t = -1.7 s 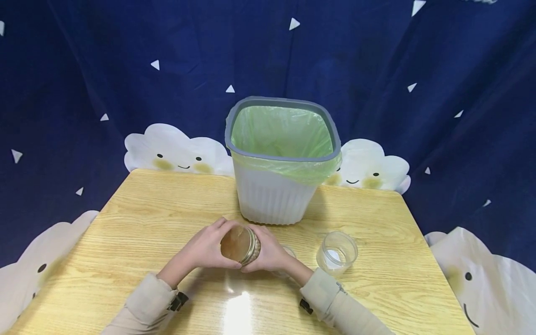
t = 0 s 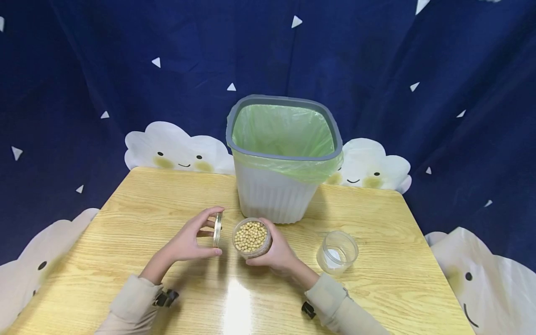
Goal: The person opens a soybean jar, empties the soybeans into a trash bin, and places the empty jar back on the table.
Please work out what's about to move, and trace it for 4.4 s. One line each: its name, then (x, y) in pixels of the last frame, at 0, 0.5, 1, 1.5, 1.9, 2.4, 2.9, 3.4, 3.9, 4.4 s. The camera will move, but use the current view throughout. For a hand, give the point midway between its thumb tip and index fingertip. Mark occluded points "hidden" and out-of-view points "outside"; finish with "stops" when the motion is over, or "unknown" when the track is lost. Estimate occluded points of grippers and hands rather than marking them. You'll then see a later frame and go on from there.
clear plastic soybean jar: (252, 239) (263, 239) (276, 237) (296, 231) (318, 223) (332, 215) (340, 206) (349, 196) (365, 178) (376, 145)
gold metal jar lid with white inside: (218, 230) (209, 237) (206, 245) (206, 251) stops
yellow soybeans: (250, 237) (261, 236) (275, 234) (296, 228) (318, 218) (332, 210) (341, 199) (350, 190) (366, 175) (376, 146)
left hand: (226, 230) (215, 235) (212, 243) (207, 245) (212, 230) (210, 192) (213, 147) (230, 128) (240, 130) (241, 131)
right hand: (253, 240) (264, 239) (276, 237) (296, 229) (319, 221) (332, 214) (340, 204) (348, 196) (362, 176) (371, 141)

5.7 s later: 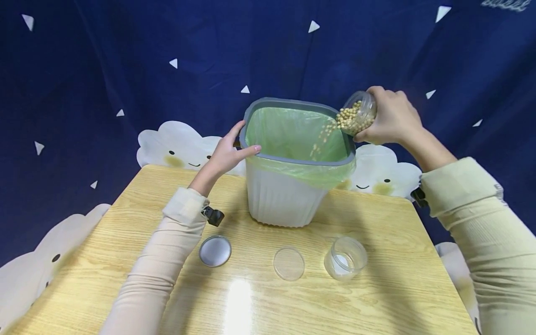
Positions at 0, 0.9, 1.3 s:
clear plastic soybean jar: (362, 114) (353, 113) (343, 114)
yellow soybeans: (351, 119) (333, 126) (321, 133)
right hand: (363, 115) (357, 113) (349, 114)

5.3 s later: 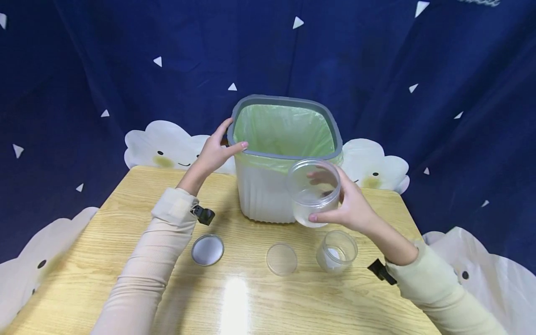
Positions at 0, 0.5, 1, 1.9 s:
clear plastic soybean jar: (315, 193) (287, 218) (265, 237) (242, 257)
right hand: (315, 191) (289, 217) (268, 236) (244, 253)

